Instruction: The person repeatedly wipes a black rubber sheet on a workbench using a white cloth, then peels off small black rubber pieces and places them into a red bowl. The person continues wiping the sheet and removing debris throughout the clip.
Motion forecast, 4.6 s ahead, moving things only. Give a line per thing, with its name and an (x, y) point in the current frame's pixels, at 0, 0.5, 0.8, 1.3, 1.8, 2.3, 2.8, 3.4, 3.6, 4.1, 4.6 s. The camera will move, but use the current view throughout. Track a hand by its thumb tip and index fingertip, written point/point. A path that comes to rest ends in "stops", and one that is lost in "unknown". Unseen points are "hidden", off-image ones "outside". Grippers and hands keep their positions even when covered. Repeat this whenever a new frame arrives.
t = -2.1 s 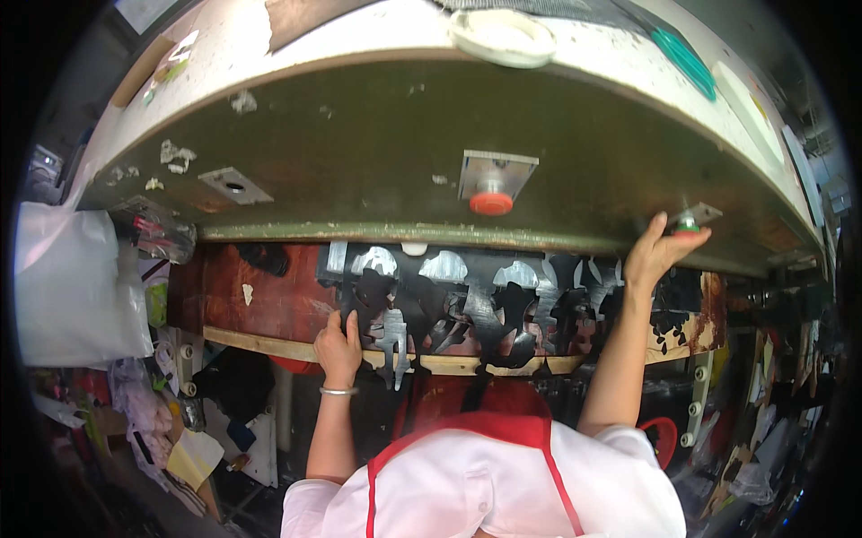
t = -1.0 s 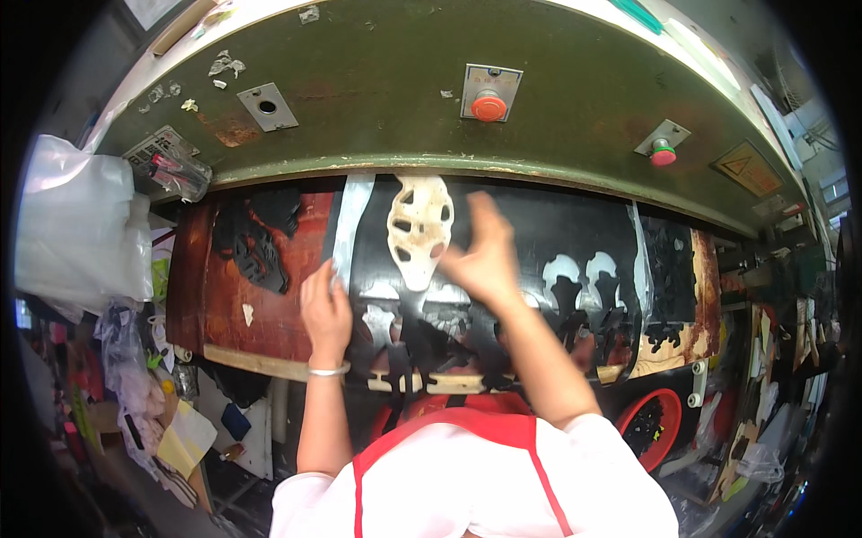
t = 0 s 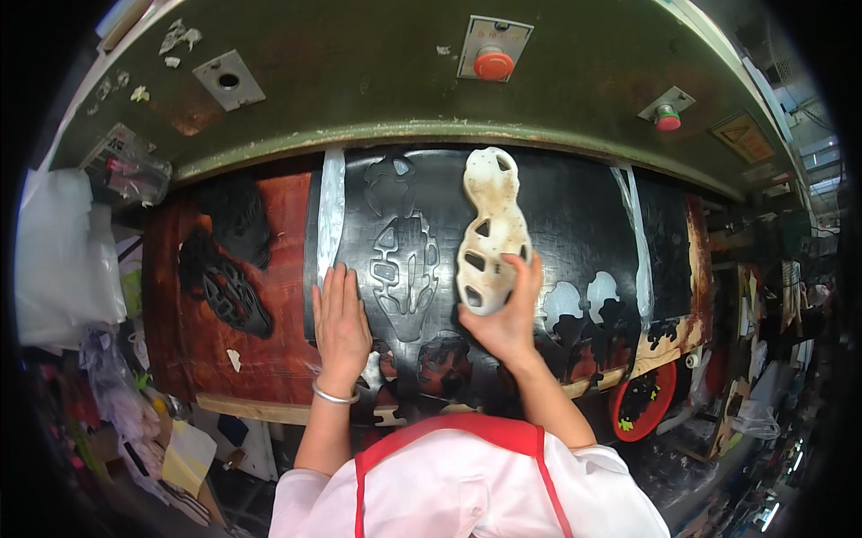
cream sole-shaped cutting die: (493, 231) (455, 181) (455, 181) (455, 181) (455, 181) (481, 249) (649, 288) (544, 233) (514, 181) stops
black rubber sheet with cut-outs: (471, 276) (482, 235) (472, 220) (486, 214) (482, 252) (530, 257) (505, 298) (490, 299) (488, 295) (465, 237) (466, 219)
red-brown sliding wooden tray: (438, 323) (450, 272) (454, 243) (465, 235) (475, 292) (467, 340) (467, 340) (467, 340) (467, 340) (453, 282) (449, 261)
left hand: (356, 303)/(348, 272) (322, 230)/(311, 208) (334, 243)/(327, 252) (322, 233)/(322, 247) (304, 301)/(309, 307) (387, 312)/(383, 280) (381, 330)/(376, 300) (380, 320)/(376, 288) (363, 308)/(358, 277) (324, 291)/(317, 288) (313, 223)/(311, 230)
right hand: (470, 302)/(511, 253) (578, 160)/(615, 149) (641, 112)/(685, 130) (624, 217)/(620, 223) (610, 218)/(623, 206) (483, 311)/(525, 245) (628, 337)/(672, 306) (514, 261)/(574, 241) (592, 252)/(611, 239) (630, 172)/(653, 176) (624, 136)/(677, 143)

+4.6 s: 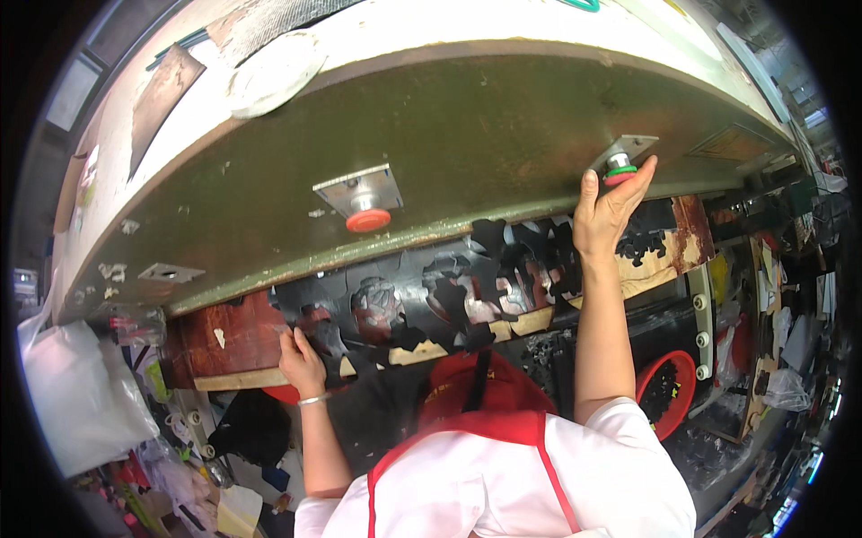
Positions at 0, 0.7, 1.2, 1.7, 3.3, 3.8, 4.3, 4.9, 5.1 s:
cream sole-shaped cutting die: (479, 238) (479, 238) (528, 300) (678, 370) (658, 378) stops
black rubber sheet with cut-outs: (438, 289) (459, 332) (467, 354) (474, 391) (485, 422) (478, 427) (471, 450) (468, 431) (468, 453)
red-brown sliding wooden tray: (438, 316) (444, 325) (448, 351) stops
black rubber sole cut-out: hidden hidden hidden (571, 367) (315, 286) hidden hidden hidden hidden
black rubber sole cut-out: (427, 361) (427, 361) (427, 361) (427, 361) (427, 361) (442, 405) (430, 400) (185, 313) (143, 352)
left hand: (296, 328)/(296, 331) (306, 391)/(324, 395) (389, 386)/(382, 367) (390, 418)/(383, 406) (239, 270)/(284, 253) (446, 488)/(457, 484) (403, 453)/(419, 441) (72, 406)/(86, 371) (90, 471)/(93, 440)
right hand: (585, 178)/(651, 170) (638, 318)/(638, 317) (475, 375)/(523, 331) (681, 430)/(706, 377) (521, 429)/(516, 429) (467, 458)/(466, 457) (484, 466)/(483, 451) (479, 450)/(478, 454) (458, 483)/(464, 473)

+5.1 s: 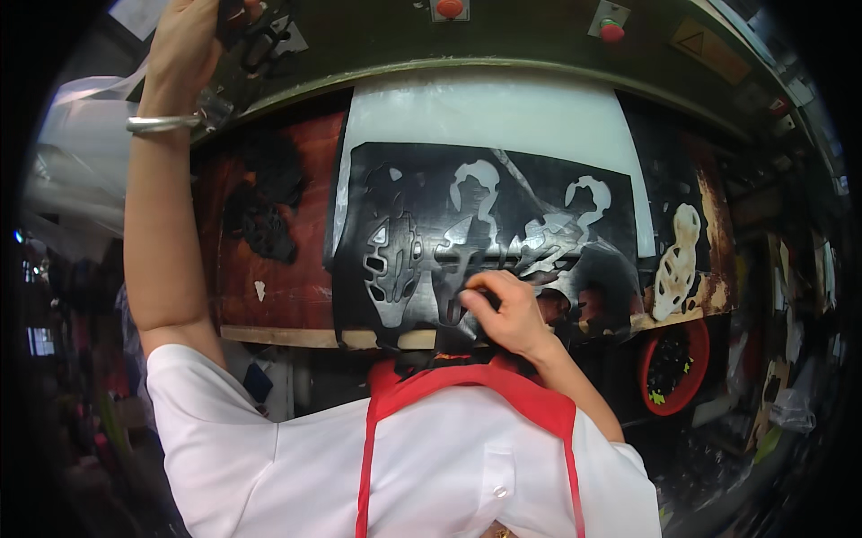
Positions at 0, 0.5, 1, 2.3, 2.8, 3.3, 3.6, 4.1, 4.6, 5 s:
black rubber sheet with cut-outs: (485, 249) (478, 237) (482, 241) (436, 246) (446, 239) (509, 259) (566, 343) outside outside (298, 491)
black rubber sole cut-out: (392, 253) (386, 243) (401, 244) (180, 175) (255, 222) hidden hidden hidden hidden hidden
left hand: outside (399, 318)/(401, 302) (388, 238)/(404, 239) (167, 168)/(169, 162) (320, 270)/(305, 246) (345, 267)/(341, 255) (462, 264)/(460, 253) outside outside (516, 487)/(515, 485)
right hand: (466, 299)/(475, 293) (424, 294)/(417, 300) (397, 265)/(421, 270) (546, 263)/(545, 267) (646, 286)/(649, 291) (615, 296)/(626, 292) (613, 456)/(599, 459) outside outside (376, 487)/(375, 484)

